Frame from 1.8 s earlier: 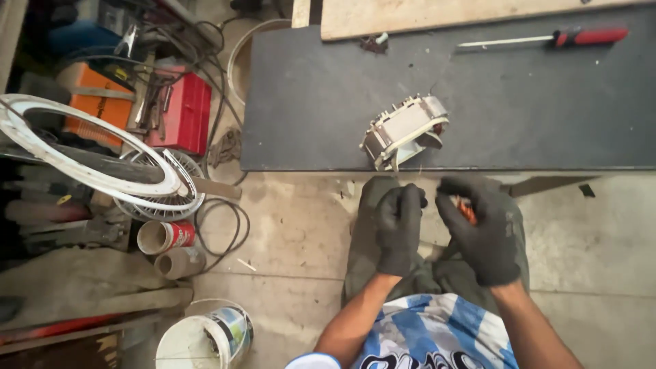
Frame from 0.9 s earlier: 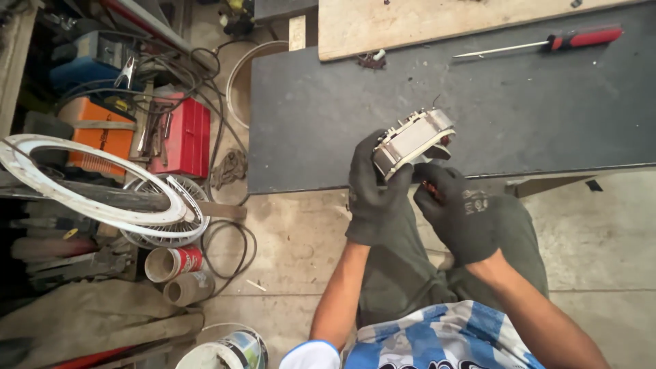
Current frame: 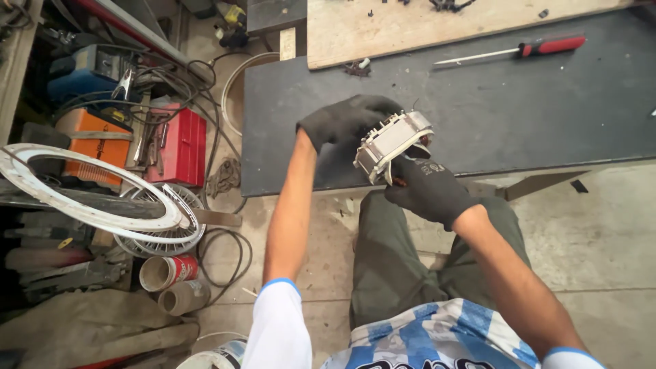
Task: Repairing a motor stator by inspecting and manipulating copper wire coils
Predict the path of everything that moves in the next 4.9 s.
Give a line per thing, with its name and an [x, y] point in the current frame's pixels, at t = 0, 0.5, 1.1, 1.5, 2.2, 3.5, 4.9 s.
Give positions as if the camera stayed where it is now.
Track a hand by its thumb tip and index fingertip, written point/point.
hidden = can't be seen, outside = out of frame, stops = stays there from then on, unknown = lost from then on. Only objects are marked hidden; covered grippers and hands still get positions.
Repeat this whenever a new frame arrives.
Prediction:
copper wire bundle: [399, 181] [399, 188] [401, 189] [451, 239] hidden hidden hidden
left hand: [383, 137]/[395, 120] [392, 134]/[389, 121] [375, 94]/[382, 98] [389, 174]/[378, 126] [400, 169]/[395, 116] [392, 162]/[390, 109] [400, 141]/[381, 101]
right hand: [383, 191]/[397, 180] [387, 200]/[394, 167] [393, 195]/[401, 180] [432, 239]/[425, 225] [334, 292]/[333, 284] outside/[375, 364] outside

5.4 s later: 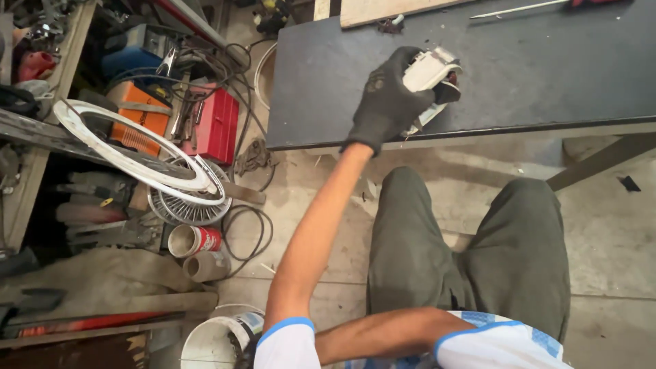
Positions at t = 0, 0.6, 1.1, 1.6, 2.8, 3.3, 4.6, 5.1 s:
metal motor stator: [430, 85] [417, 52] [406, 55] stops
copper wire bundle: hidden hidden [503, 302] [517, 286] [491, 251] [480, 265] [480, 129] [442, 133]
left hand: [432, 91]/[422, 58] [412, 54]/[411, 17] [505, 339]/[528, 283] [471, 300]/[478, 292] [479, 288]/[471, 270] [468, 257]/[469, 241] [450, 156]/[462, 140] [428, 112]/[444, 102]

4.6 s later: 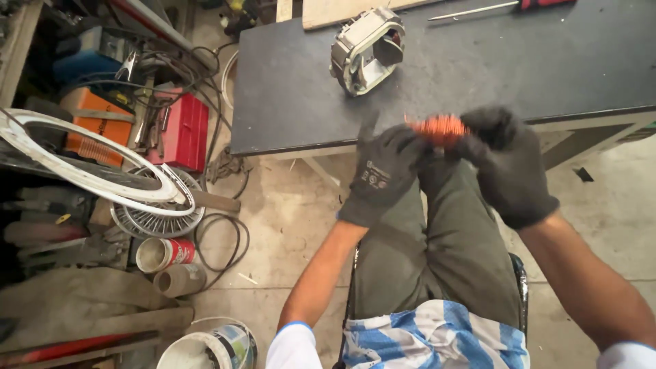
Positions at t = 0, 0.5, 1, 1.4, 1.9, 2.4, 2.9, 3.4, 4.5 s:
metal motor stator: [367, 50] [367, 50] [367, 50] [367, 50] [388, 46] [380, 58] stops
copper wire bundle: [440, 128] [406, 133] [403, 134] [406, 139] [420, 168] [451, 136] [403, 105] [428, 183] [438, 260]
left hand: [415, 156]/[425, 139] [390, 114]/[404, 103] [387, 143]/[389, 128] [384, 91]/[372, 75] [411, 49]/[377, 24] [408, 41]/[372, 22] [403, 38]/[390, 31] [407, 35]/[368, 32] [406, 37]/[376, 51]
right hand: [460, 146]/[464, 130] [421, 133]/[420, 120] [413, 145]/[416, 115] [394, 152]/[386, 124] [403, 154]/[409, 180] [442, 124]/[452, 91] [398, 107]/[395, 87] [409, 177]/[405, 154] [436, 266]/[419, 237]

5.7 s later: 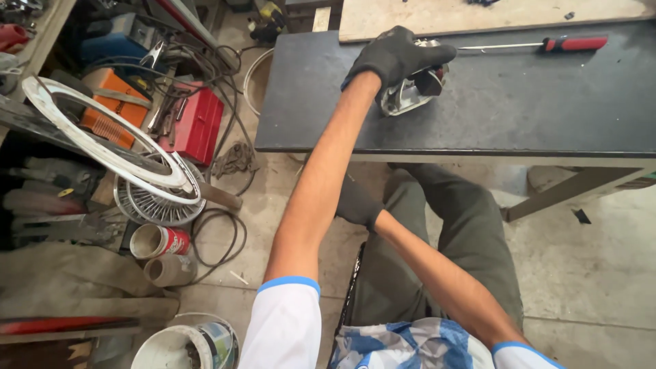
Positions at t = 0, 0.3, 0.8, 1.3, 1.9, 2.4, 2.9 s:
metal motor stator: [412, 82] [420, 85] [423, 89] [425, 87] [412, 95] [415, 95] [420, 92]
left hand: [449, 57]/[423, 73] [453, 58]/[420, 51] [459, 71]/[430, 46] [462, 60]/[429, 49] [445, 66]/[435, 85] [448, 74]/[436, 88] [448, 64]/[440, 57]
right hand: [328, 208]/[318, 189] [417, 279]/[423, 270] [589, 305]/[565, 304] [373, 328]/[371, 324] [309, 296]/[314, 288] [317, 285]/[326, 286] [332, 264]/[343, 269]

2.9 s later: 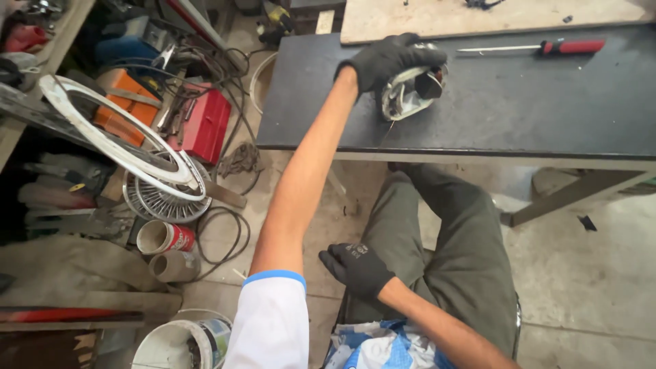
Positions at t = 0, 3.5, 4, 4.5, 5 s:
metal motor stator: [412, 86] [413, 87] [405, 32] [403, 70] [403, 70]
copper wire bundle: hidden hidden [441, 323] [479, 352] [481, 288]
left hand: [439, 58]/[432, 52] [444, 45]/[422, 56] [444, 52]/[425, 15] [430, 304]/[445, 304] [489, 316]/[475, 256]

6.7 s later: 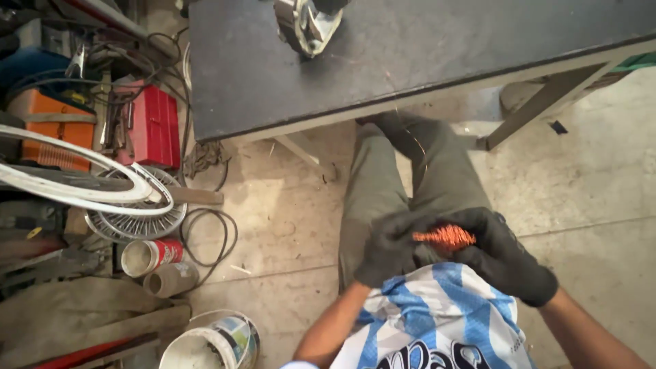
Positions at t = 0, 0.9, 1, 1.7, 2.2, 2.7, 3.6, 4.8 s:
metal motor stator: [310, 21] [310, 21] [310, 21] [310, 21] [310, 21] [310, 21] [310, 21] [331, 25]
copper wire bundle: [447, 237] [443, 187] [442, 210] [416, 173] [413, 87] [397, 98] [376, 109] hidden
left hand: [428, 231]/[431, 223] [423, 231]/[436, 209] [417, 218]/[428, 212] [393, 156]/[403, 154] [396, 126]/[399, 108] [374, 106]/[377, 99] [360, 123]/[358, 105] [362, 8]/outside
right hand: [459, 258]/[453, 226] [454, 205]/[458, 184] [452, 223]/[451, 202] [427, 182]/[426, 169] [431, 102]/[441, 88] [413, 104]/[417, 98] [380, 103]/[376, 90] [383, 138]/[401, 158]

